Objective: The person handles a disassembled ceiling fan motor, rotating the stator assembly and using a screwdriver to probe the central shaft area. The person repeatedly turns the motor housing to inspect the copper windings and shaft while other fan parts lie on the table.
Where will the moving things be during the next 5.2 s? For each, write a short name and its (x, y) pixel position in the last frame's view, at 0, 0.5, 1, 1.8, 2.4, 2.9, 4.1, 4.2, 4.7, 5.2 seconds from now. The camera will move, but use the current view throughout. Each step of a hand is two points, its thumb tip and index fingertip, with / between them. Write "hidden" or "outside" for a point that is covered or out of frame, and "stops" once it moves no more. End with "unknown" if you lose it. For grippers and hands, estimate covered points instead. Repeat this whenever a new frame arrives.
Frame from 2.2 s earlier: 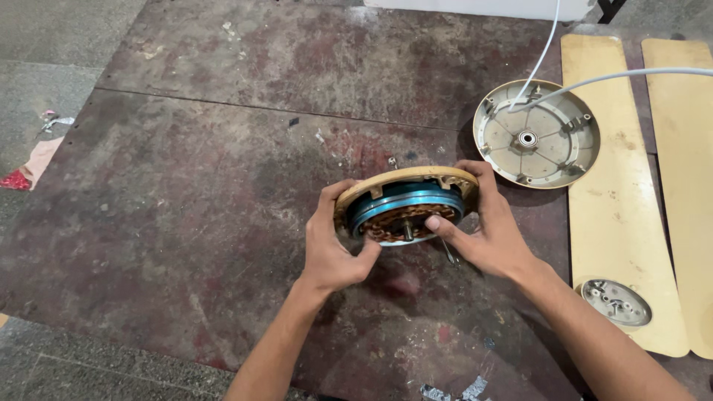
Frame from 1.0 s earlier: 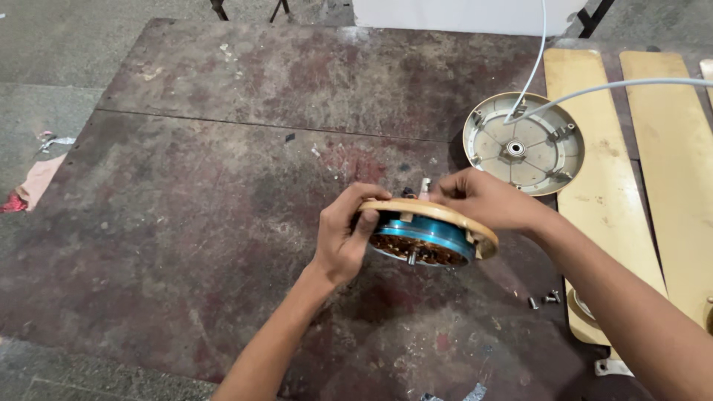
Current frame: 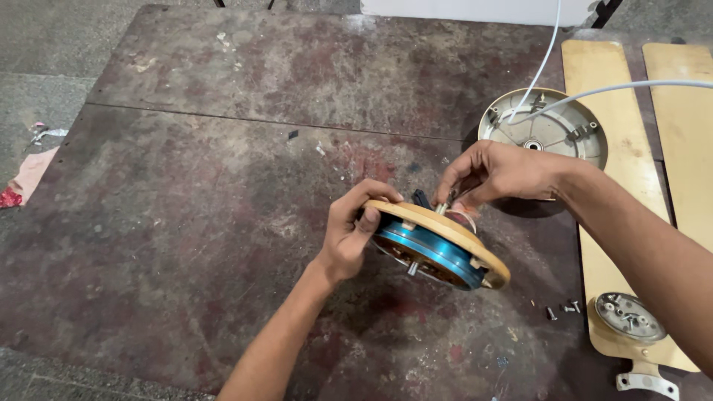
ceiling fan motor with copper windings: (435, 244) (434, 246) (439, 246) (441, 250) (446, 239) stops
left hand: (376, 209)/(395, 198) (377, 214)/(393, 199) (387, 223)/(394, 207) (383, 228)/(394, 212) (409, 264)/(394, 197) (408, 248)/(388, 201) stops
right hand: (461, 214)/(437, 204) (443, 200)/(436, 212) (438, 183)/(432, 206) (474, 172)/(438, 184) (495, 258)/(507, 212) (483, 263)/(510, 208) (478, 257)/(500, 200) stops

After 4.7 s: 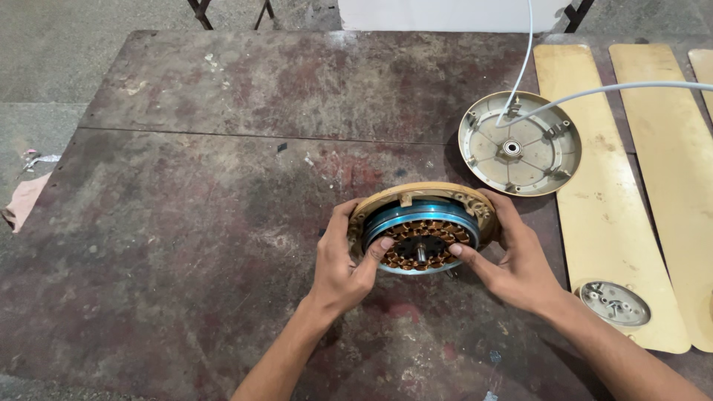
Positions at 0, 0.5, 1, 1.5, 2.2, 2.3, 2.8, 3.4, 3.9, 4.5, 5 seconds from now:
ceiling fan motor with copper windings: (422, 227) (421, 227) (420, 229) (419, 232) (418, 245) (422, 246) (418, 236) (423, 240) (427, 239) (431, 248) (429, 246)
left hand: (390, 237)/(367, 204) (389, 236)/(365, 203) (389, 237)/(366, 204) (385, 248)/(366, 207) (390, 256)/(372, 219) (379, 248)/(379, 219) (381, 253)/(382, 215) (395, 277)/(391, 223) (420, 295)/(400, 229) (440, 324)/(397, 229) (428, 312)/(404, 227)
right hand: (455, 248)/(473, 190) (453, 248)/(472, 190) (454, 249)/(469, 192) (452, 252)/(468, 188) (442, 275)/(464, 191) (445, 268)/(489, 184) (436, 280)/(453, 260) (439, 266)/(451, 266) (448, 255)/(455, 267) (454, 254)/(445, 249) (452, 252)/(456, 252)

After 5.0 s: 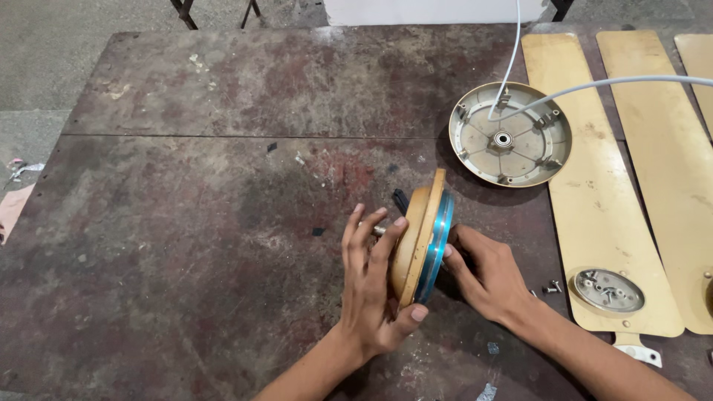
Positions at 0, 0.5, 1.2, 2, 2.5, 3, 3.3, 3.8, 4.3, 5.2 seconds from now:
ceiling fan motor with copper windings: (423, 242) (421, 238) (413, 231) (410, 232) (414, 233) (415, 235) (414, 234) (416, 233) (422, 235) (396, 225)
left hand: (424, 308)/(397, 224) (415, 302)/(392, 221) (397, 286)/(384, 212) (396, 288)/(382, 213) (397, 292)/(387, 213) (400, 291)/(388, 215) (399, 290)/(387, 213) (405, 294)/(388, 213) (405, 295)/(394, 216) (348, 244)/(364, 211)
right hand: (446, 246)/(451, 246) (443, 253)/(439, 244) (439, 257)/(441, 237) (438, 227)/(450, 274) (434, 257)/(440, 242) (443, 234)/(453, 257) (433, 257)/(444, 232) (437, 239)/(448, 259) (438, 256)/(447, 245) (451, 226)/(456, 184)

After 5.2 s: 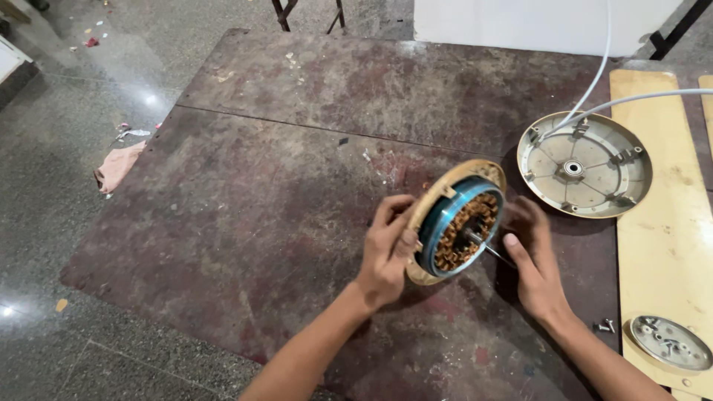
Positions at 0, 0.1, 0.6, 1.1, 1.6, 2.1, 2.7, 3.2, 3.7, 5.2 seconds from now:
ceiling fan motor with copper windings: (457, 222) (451, 219) (451, 225) (463, 241) (488, 250) (467, 247) (465, 248) (467, 249) (469, 249) (459, 249)
left hand: (408, 229)/(426, 204) (403, 219)/(419, 202) (388, 204)/(408, 200) (390, 211)/(424, 205) (440, 240)/(457, 222) (412, 218)/(459, 232) (416, 222)/(457, 230) (417, 221)/(458, 232) (415, 220)/(454, 230) (421, 234)/(462, 244)
right hand: (510, 237)/(522, 198) (509, 236)/(508, 201) (509, 236)/(507, 210) (535, 232)/(521, 209) (556, 240)/(552, 211) (557, 245)/(538, 207) (487, 278)/(477, 276) (484, 288)/(498, 259) (496, 280)/(495, 265) (477, 287)/(505, 258)

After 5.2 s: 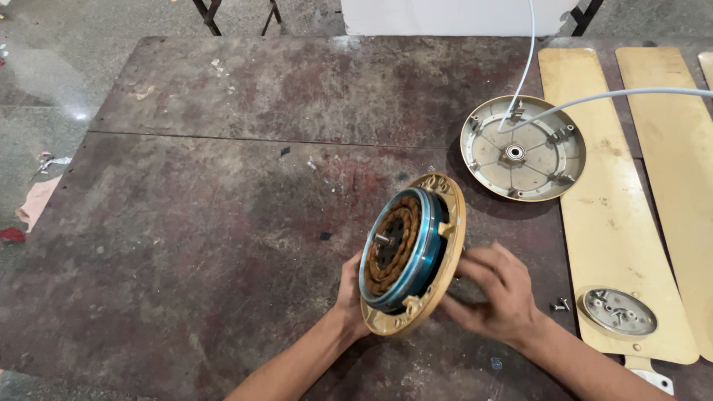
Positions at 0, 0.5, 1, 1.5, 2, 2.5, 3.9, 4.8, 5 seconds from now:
ceiling fan motor with copper windings: (411, 254) (408, 251) (385, 242) (388, 242) (396, 246) (401, 247) (434, 270) (427, 250) (425, 245)
left hand: (374, 243)/(415, 247) (374, 241)/(416, 247) (376, 255)/(397, 254) (381, 255)/(399, 260) (380, 249)/(404, 262) (379, 245)/(412, 256) (380, 245)/(402, 238) (365, 237)/(385, 224) (358, 238)/(379, 221)
right hand: (433, 289)/(454, 259) (454, 275)/(463, 243) (459, 275)/(463, 243) (444, 274)/(449, 255) (443, 289)/(463, 258) (462, 284)/(475, 245) (459, 270)/(456, 256) (510, 250)/(483, 225) (498, 251)/(482, 217)

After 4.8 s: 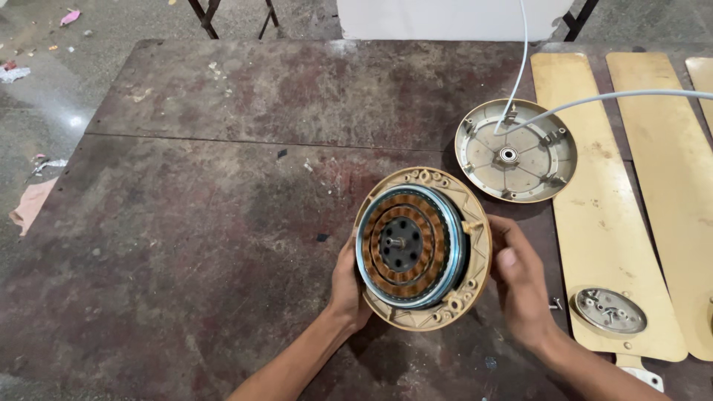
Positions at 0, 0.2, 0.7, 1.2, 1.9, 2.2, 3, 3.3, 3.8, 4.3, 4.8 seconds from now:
ceiling fan motor with copper windings: (422, 248) (420, 243) (416, 215) (404, 206) (396, 215) stops
black-handled screwdriver: (436, 274) (436, 274) (436, 274) (436, 274) (436, 274) (436, 274) (494, 235) (562, 233) (499, 231) (485, 246) (475, 250)
left hand: (361, 237)/(380, 223) (354, 238)/(375, 220) (380, 266)/(399, 233) (410, 275)/(401, 240) (413, 279)/(405, 251) (414, 280)/(402, 246) (410, 282)/(398, 250) (410, 281)/(399, 249) (406, 280)/(391, 246) (409, 281)/(396, 246) (408, 280)/(397, 250)
right hand: (503, 247)/(477, 223) (491, 248)/(476, 215) (484, 157)/(457, 165) (452, 138)/(431, 151) (429, 142)/(407, 155) (442, 141)/(420, 142) (491, 245)/(509, 233) (540, 240)/(535, 214) (476, 244)/(478, 221) (462, 258)/(467, 237) (449, 268)/(451, 239)

